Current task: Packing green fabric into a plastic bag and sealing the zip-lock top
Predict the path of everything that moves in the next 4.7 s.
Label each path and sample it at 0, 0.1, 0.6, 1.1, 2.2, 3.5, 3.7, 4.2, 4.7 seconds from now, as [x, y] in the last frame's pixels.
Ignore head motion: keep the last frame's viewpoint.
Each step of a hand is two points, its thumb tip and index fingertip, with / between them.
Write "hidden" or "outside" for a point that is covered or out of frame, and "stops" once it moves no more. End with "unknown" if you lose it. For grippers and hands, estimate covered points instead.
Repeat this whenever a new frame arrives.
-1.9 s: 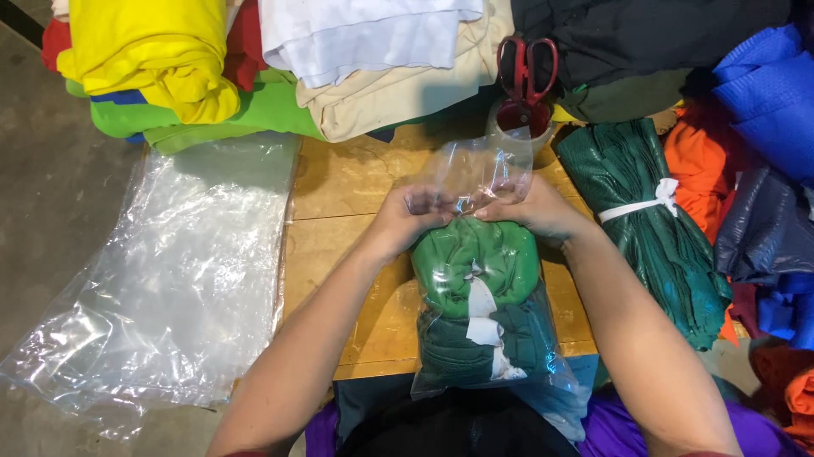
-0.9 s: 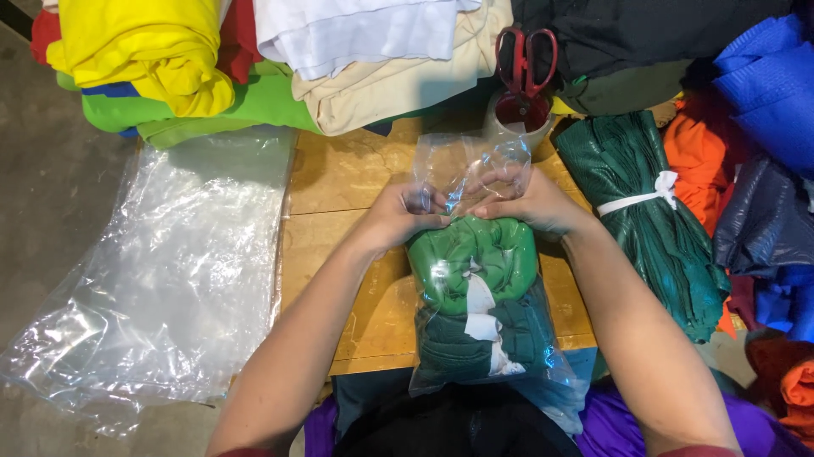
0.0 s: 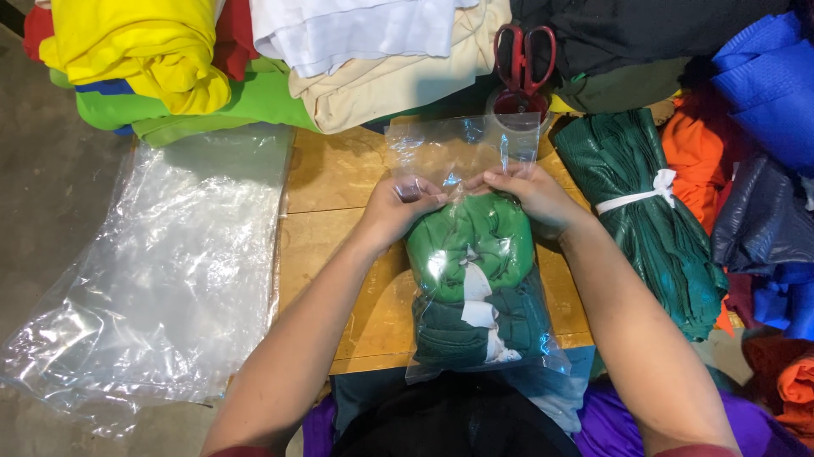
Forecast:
left hand: [447, 200]/[442, 192] [444, 200]/[441, 191] [443, 205]/[440, 192] [436, 206]/[435, 206] [435, 218]/[436, 208] [467, 217]/[465, 194] [466, 216]/[469, 188] [469, 217]/[465, 180] [451, 184]/[456, 161]
right hand: [481, 178]/[465, 183] [485, 178]/[474, 180] [475, 189]/[463, 183] [474, 203]/[470, 187] [475, 205]/[475, 165] [498, 176]/[476, 154] [496, 177]/[474, 160] [483, 182]/[465, 171] [481, 191]/[469, 181]

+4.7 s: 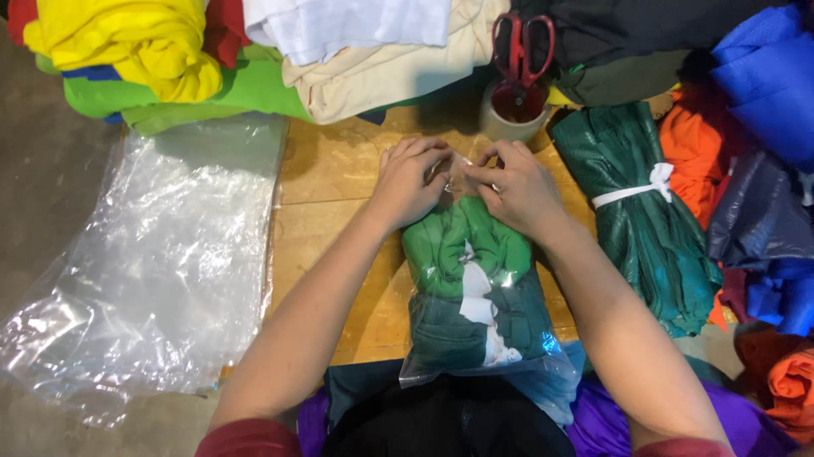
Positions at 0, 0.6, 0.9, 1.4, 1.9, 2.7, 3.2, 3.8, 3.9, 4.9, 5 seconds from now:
clear plastic bag of green fabric bundles: [472, 258] [472, 258] [472, 258] [469, 260] [469, 261] [456, 244] [460, 244] stops
left hand: [447, 177]/[453, 154] [448, 176]/[458, 147] [446, 178]/[458, 158] [446, 179]/[460, 155] [424, 140]/[389, 124] [392, 134]/[392, 132] [400, 132]/[373, 104] [469, 196]/[466, 191] [467, 196]/[466, 189] [485, 191]/[484, 181] [480, 196]/[483, 188]
right hand: [477, 185]/[466, 174] [468, 183]/[458, 177] [479, 179]/[473, 162] [461, 201]/[469, 179] [473, 182]/[486, 153] [479, 182]/[477, 125] [486, 174]/[474, 138] [499, 180]/[489, 152] [499, 173]/[499, 172] [486, 153]/[485, 155] [486, 152]/[483, 156]

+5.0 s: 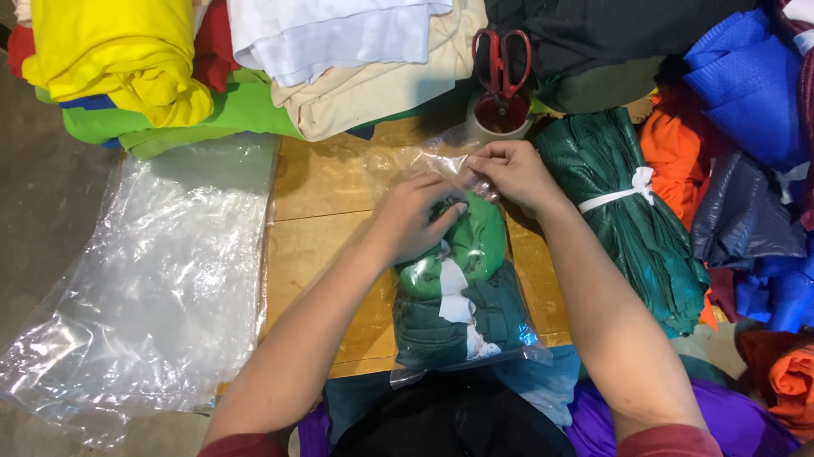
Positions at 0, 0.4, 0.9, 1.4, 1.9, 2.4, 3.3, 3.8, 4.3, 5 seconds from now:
left hand: [462, 206]/[465, 198] [463, 209]/[463, 199] [441, 196]/[454, 191] [433, 200]/[444, 188] [448, 214]/[453, 210] [442, 199]/[449, 201] [446, 207]/[452, 196] [446, 208]/[445, 190] [444, 205]/[446, 184] [449, 219]/[457, 208]
right hand: [469, 162]/[467, 166] [469, 163]/[468, 164] [472, 188]/[469, 170] [466, 177]/[472, 168] [478, 184]/[485, 172] [471, 174]/[469, 165] [470, 180]/[469, 164] [486, 175]/[472, 160] [484, 185]/[479, 173] [473, 192]/[471, 175]

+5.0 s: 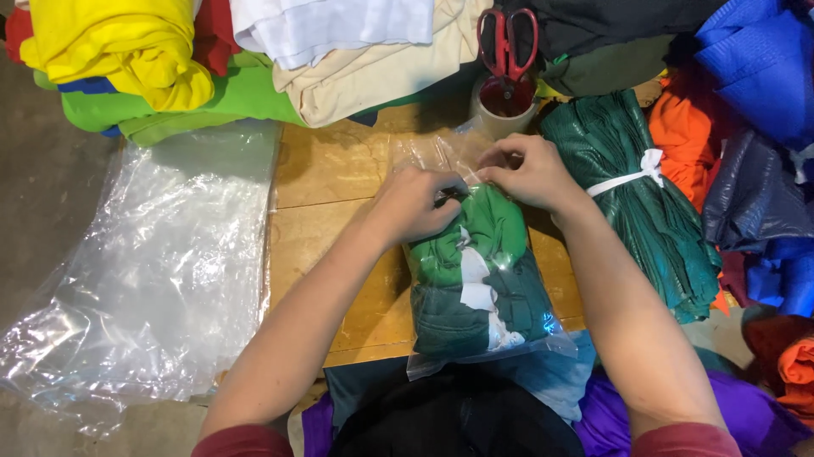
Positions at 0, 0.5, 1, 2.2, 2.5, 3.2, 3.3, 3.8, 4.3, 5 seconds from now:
clear plastic bag of green fabric bundles: [471, 244] [468, 244] [467, 241] [464, 243] [463, 242] [464, 232] [462, 225] stops
left hand: [455, 204]/[463, 194] [455, 201]/[467, 180] [455, 203]/[462, 179] [450, 181]/[440, 153] [450, 187]/[442, 152] [422, 148]/[363, 114] [419, 156]/[384, 124] [424, 160]/[405, 120] [425, 167]/[421, 139] [417, 168]/[420, 159]
right hand: [479, 179]/[477, 161] [477, 172]/[462, 152] [482, 165]/[464, 154] [455, 178]/[463, 188] [472, 181]/[472, 162] [477, 158]/[477, 146] [482, 156]/[480, 139] [466, 167]/[457, 151] [470, 173]/[474, 102] [471, 166]/[457, 133]

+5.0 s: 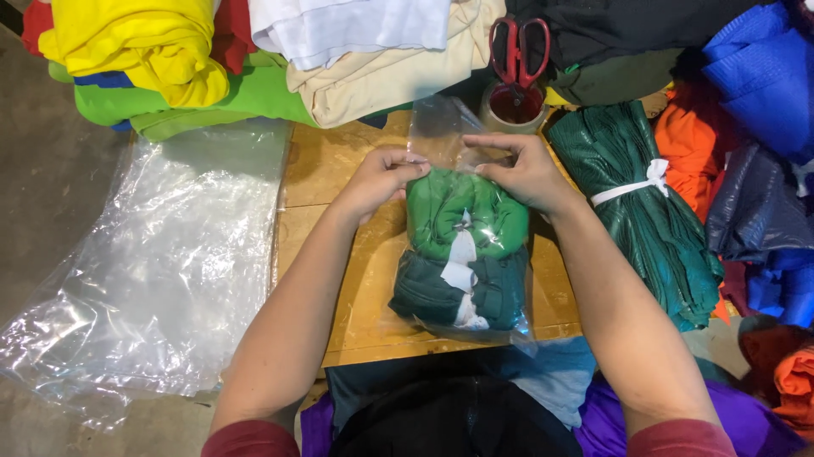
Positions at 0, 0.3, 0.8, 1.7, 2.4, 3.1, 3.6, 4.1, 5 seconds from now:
clear plastic bag of green fabric bundles: [464, 226] [464, 220] [462, 225] [448, 231] [447, 227] [450, 233] [445, 233] [440, 256] [438, 253]
left hand: [425, 170]/[428, 161] [434, 168]/[434, 157] [425, 170]/[450, 135] [467, 165]/[476, 139] [433, 160]/[436, 151] [454, 179]/[457, 174] [462, 175]/[458, 172] [459, 197]/[450, 192] [455, 158]/[458, 151]
right hand: [479, 170]/[466, 137] [478, 167]/[468, 133] [470, 172]/[458, 141] [468, 161]/[461, 155] [473, 139]/[458, 134] [481, 145]/[497, 102] [474, 135]/[468, 123] [467, 168]/[463, 148] [470, 155]/[465, 134]

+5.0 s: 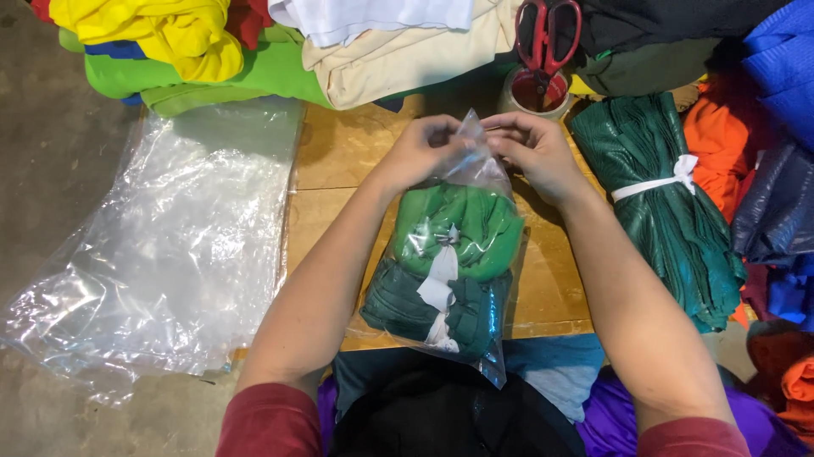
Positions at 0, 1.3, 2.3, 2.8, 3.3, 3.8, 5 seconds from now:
clear plastic bag of green fabric bundles: [449, 241] [449, 233] [460, 212] [460, 203] [484, 282] [480, 235] [480, 235]
left hand: [471, 144]/[474, 137] [413, 121]/[413, 109] [436, 143]/[436, 136] [443, 141]/[433, 112] [440, 204]/[467, 159] [488, 164]/[494, 133] [493, 186]/[482, 194]
right hand: [487, 141]/[482, 120] [509, 128]/[504, 114] [501, 135]/[504, 112] [492, 153]/[492, 130] [495, 229]/[482, 205] [481, 163]/[480, 158] [503, 135]/[501, 142]

